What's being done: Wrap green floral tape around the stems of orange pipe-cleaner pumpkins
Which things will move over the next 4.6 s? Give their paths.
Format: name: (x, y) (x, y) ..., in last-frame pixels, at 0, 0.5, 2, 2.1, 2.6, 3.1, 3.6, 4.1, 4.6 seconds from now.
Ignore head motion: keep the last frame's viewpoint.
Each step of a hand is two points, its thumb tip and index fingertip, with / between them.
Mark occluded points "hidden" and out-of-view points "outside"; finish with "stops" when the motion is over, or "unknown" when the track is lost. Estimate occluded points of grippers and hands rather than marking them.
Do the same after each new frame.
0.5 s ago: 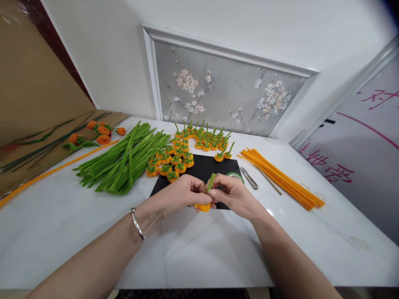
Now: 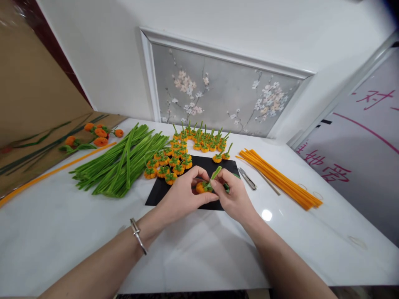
orange pipe-cleaner pumpkin with green stem: (203, 188) (204, 195) (206, 199) (207, 200) (206, 203) (211, 203) (205, 202) (204, 206) (204, 185)
green floral tape roll: (226, 187) hidden (233, 181) (233, 182) (233, 183) (230, 192) (228, 193) (233, 180) (232, 189)
left hand: (218, 195)/(209, 183) (213, 186)/(208, 194) (213, 192)/(208, 199) (214, 194)/(208, 200) (215, 198)/(207, 201) (216, 195)/(213, 202) (214, 196)/(208, 201) (211, 195)/(205, 204) (217, 193)/(212, 184)
right hand: (214, 181)/(217, 188) (215, 183)/(213, 189) (217, 190)/(218, 196) (218, 191)/(220, 197) (216, 191)/(214, 193) (211, 187)/(216, 191) (206, 193)/(211, 191) (210, 198)/(209, 191) (215, 185)/(217, 187)

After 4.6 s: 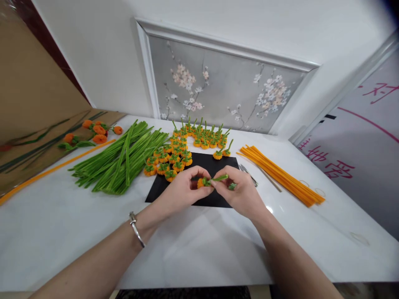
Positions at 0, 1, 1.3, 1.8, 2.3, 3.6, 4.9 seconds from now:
orange pipe-cleaner pumpkin with green stem: (203, 183) (198, 187) (201, 191) (202, 196) (203, 199) (207, 193) (203, 201)
green floral tape roll: (232, 186) (231, 189) (231, 187) (233, 176) (233, 178) (232, 186) (230, 187)
left hand: (217, 190)/(211, 181) (211, 190)/(207, 192) (207, 188)/(202, 193) (204, 189)/(210, 196) (210, 192)/(204, 197) (212, 195)/(207, 191) (211, 194)/(203, 199)
right hand: (214, 182)/(216, 184) (216, 184)/(209, 190) (216, 185)/(209, 172) (208, 185)/(212, 189) (210, 182)/(210, 182) (215, 182)/(212, 184) (213, 188)/(208, 182)

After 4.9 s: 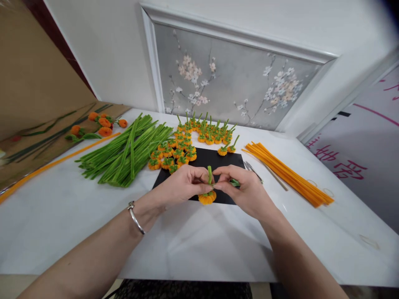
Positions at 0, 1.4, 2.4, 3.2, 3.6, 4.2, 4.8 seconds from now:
orange pipe-cleaner pumpkin with green stem: (208, 196) (206, 192) (205, 193) (202, 180) (200, 183) (200, 181) (205, 195)
left hand: (215, 189)/(207, 193) (215, 173)/(219, 189) (218, 183)/(210, 189) (217, 185)/(212, 186) (217, 191)/(216, 194) (219, 192)/(215, 185) (216, 188)/(220, 179)
right hand: (217, 183)/(213, 177) (222, 178)/(215, 185) (212, 186)/(217, 181) (217, 181)/(214, 184) (218, 181)/(211, 183) (218, 182)/(213, 188) (221, 180)/(216, 174)

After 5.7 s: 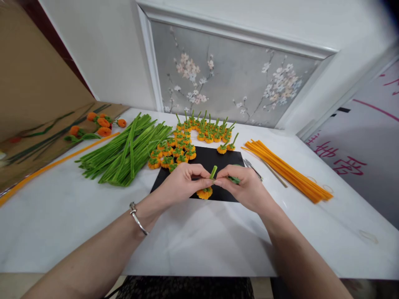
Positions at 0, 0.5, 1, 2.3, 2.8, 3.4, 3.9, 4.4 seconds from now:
orange pipe-cleaner pumpkin with green stem: (205, 191) (204, 190) (208, 192) (206, 191) (204, 198) (201, 201) (200, 201) (202, 198)
left hand: (213, 182)/(208, 189) (213, 180)/(209, 191) (216, 171)/(218, 192) (217, 178)/(214, 181) (217, 189)/(213, 183) (219, 193)/(215, 181) (218, 191)/(217, 177) (219, 190)/(215, 178)
right hand: (215, 180)/(217, 184) (214, 180)/(214, 177) (218, 175)/(219, 181) (220, 178)/(215, 183) (216, 182)/(212, 186) (214, 184)/(215, 190) (214, 186)/(214, 192) (214, 182)/(217, 189)

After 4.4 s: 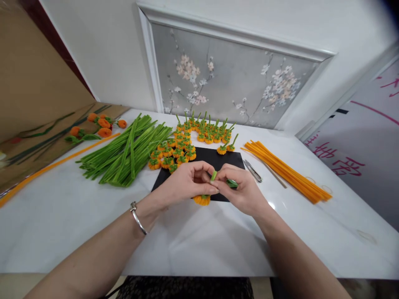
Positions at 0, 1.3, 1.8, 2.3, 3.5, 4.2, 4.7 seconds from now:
left hand: (219, 191)/(215, 178) (215, 179)/(212, 190) (215, 183)/(214, 193) (219, 184)/(213, 193) (216, 181)/(215, 168) (217, 189)/(217, 178) (214, 188)/(213, 174)
right hand: (215, 182)/(217, 189) (219, 179)/(209, 174) (219, 177)/(217, 181) (212, 185)/(213, 176) (219, 176)/(215, 181) (216, 178)/(214, 186) (218, 181)/(214, 187)

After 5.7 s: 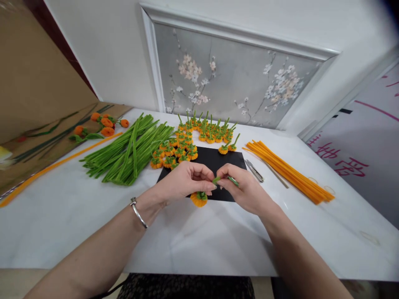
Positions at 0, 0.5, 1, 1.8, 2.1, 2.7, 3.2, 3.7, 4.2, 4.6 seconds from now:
orange pipe-cleaner pumpkin with green stem: (199, 199) (204, 194) (200, 195) (198, 195) (205, 187) (200, 196) stops
left hand: (216, 188)/(214, 185) (218, 179)/(213, 182) (214, 175)/(208, 177) (214, 179)/(213, 186) (213, 183)/(212, 190) (218, 176)/(214, 188) (217, 186)/(217, 190) (218, 177)/(218, 171) (215, 186)/(215, 176) (216, 185)/(218, 176)
right hand: (221, 179)/(219, 184) (222, 176)/(217, 176) (226, 176)/(219, 170) (219, 175)/(214, 176) (218, 176)/(219, 183) (217, 177)/(216, 176) (217, 180)/(217, 178) (221, 176)/(217, 181) (219, 177)/(214, 182) (220, 178)/(215, 185)

